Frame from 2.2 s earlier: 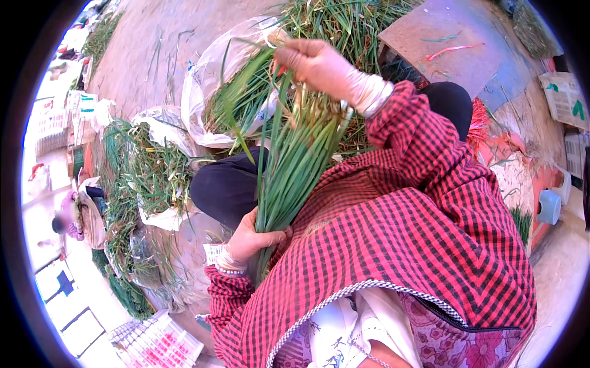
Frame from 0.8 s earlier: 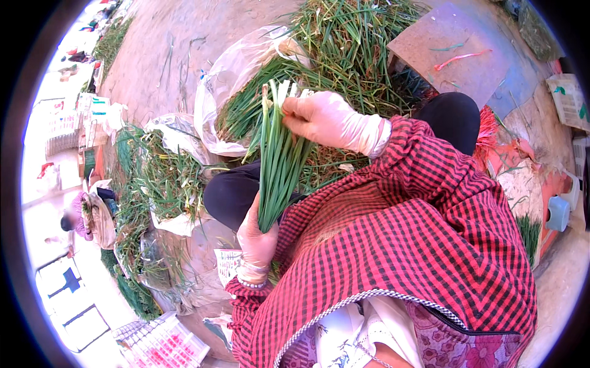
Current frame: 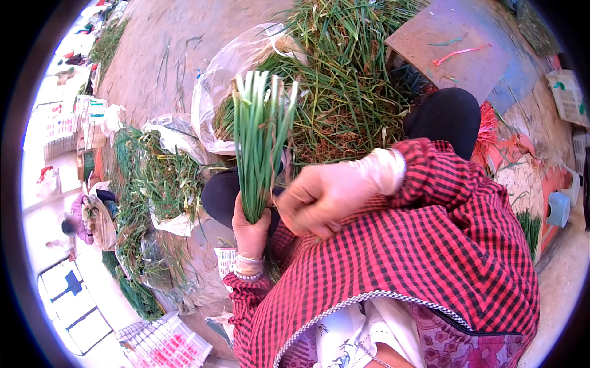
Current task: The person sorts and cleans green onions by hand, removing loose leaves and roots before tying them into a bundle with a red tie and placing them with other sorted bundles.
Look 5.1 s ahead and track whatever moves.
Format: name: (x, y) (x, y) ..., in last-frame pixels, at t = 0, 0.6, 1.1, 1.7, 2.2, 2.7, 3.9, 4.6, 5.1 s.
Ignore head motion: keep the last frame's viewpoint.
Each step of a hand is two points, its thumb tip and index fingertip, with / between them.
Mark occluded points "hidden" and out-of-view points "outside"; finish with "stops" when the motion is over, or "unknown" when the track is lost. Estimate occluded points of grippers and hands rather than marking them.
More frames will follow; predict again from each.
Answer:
bunch of cleaned green onions: (259, 152) (266, 154) (274, 158) (277, 164) (265, 172) (274, 171) (300, 202) (301, 190) (271, 166)
left hand: (266, 210)/(250, 188) (275, 219)/(268, 200) (270, 224)/(263, 201) (258, 222)/(250, 192) (239, 222)/(240, 196) (241, 224)/(247, 194) (259, 228)/(266, 207) (255, 226)/(255, 209) (269, 229)/(274, 217)
right hand: (297, 223)/(300, 227) (302, 117)/(289, 108) (346, 95)/(339, 92) (279, 117)/(286, 108) (339, 86)/(335, 68) (314, 119)/(320, 109) (317, 153)/(320, 149) (331, 139)/(325, 138) (374, 37)/(368, 36)

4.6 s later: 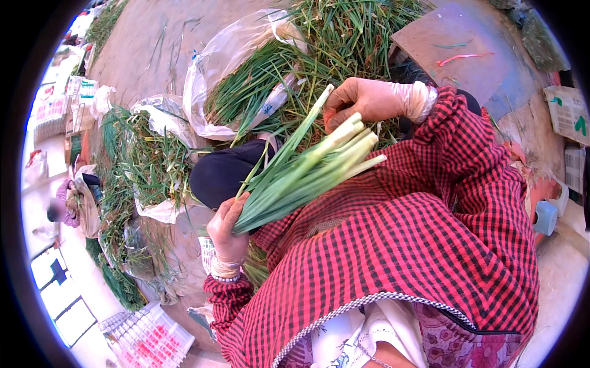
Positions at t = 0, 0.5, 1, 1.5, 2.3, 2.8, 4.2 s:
bunch of cleaned green onions: (295, 179) (266, 152) (264, 147) (249, 132) (256, 125) (240, 115) (315, 25)
left hand: (245, 214)/(246, 196) (261, 218)/(265, 206) (272, 207)/(267, 196) (264, 192)/(254, 175) (271, 189)/(260, 167) (259, 172)/(249, 151) (325, 108)/(276, 60)
right hand: (331, 128)/(323, 126) (384, 30)/(377, 28) (280, 94)/(287, 87) (295, 145)/(286, 128) (278, 92)/(281, 89) (312, 211)/(308, 206) (296, 43)/(289, 26)

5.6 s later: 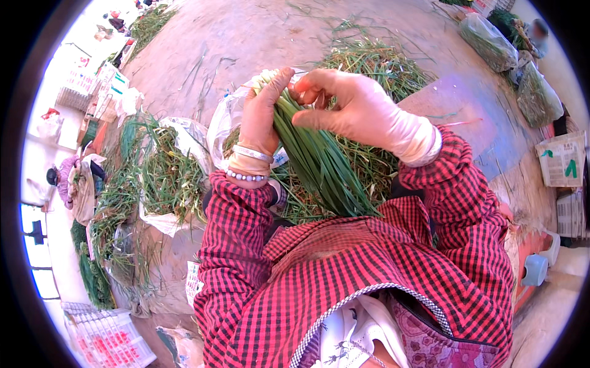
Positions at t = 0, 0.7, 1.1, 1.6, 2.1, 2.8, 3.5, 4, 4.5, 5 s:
bunch of cleaned green onions: (313, 152) (293, 147) (254, 147) (233, 175) (336, 118) (526, 125) (435, 103) stops
translucent white plastic bag: (229, 124) (229, 124) (229, 124) (229, 124) (229, 124) (229, 124) (229, 124) (214, 111) (217, 121) (218, 119)
single loose green onion: hidden hidden hidden hidden hidden hidden (257, 178) (257, 178) (260, 170) (277, 148)
left hand: (287, 75)/(293, 72) (295, 87)/(291, 66) (167, 99)/(169, 99) (108, 183)/(111, 184) (316, 54)/(309, 27) (245, 144)/(246, 140) (237, 163)/(234, 162) (212, 166)/(210, 166) (243, 182)/(245, 184) (258, 153)/(259, 158)
right hand: (307, 112)/(303, 92) (315, 71)/(313, 66) (302, 158)/(293, 133) (370, 147)/(372, 135) (303, 102)/(311, 69) (521, 87)/(521, 86) (391, 95)/(389, 75) (247, 159)/(232, 144) (254, 149)/(249, 134) (261, 140)/(263, 128)

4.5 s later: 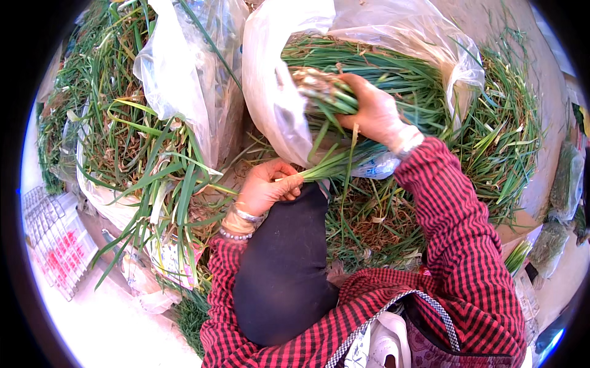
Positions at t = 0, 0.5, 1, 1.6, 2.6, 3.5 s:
bunch of green onions with muddy roots: (355, 99) (373, 100) (399, 128) (377, 130) hidden (468, 263)
translucent white plastic bag: (336, 60) (342, 56) (353, 52) (359, 60) (534, 336) (534, 336)
single loose green onion: (332, 167) (373, 144) hidden hidden hidden hidden
left hand: (298, 180)/(296, 180) (344, 137)/(338, 139) (325, 120)/(329, 117) (291, 71)/(271, 57) unknown
right hand: (339, 118)/(341, 80) (363, 119)/(369, 87) (385, 149)/(395, 116) (365, 152)/(373, 114) unknown

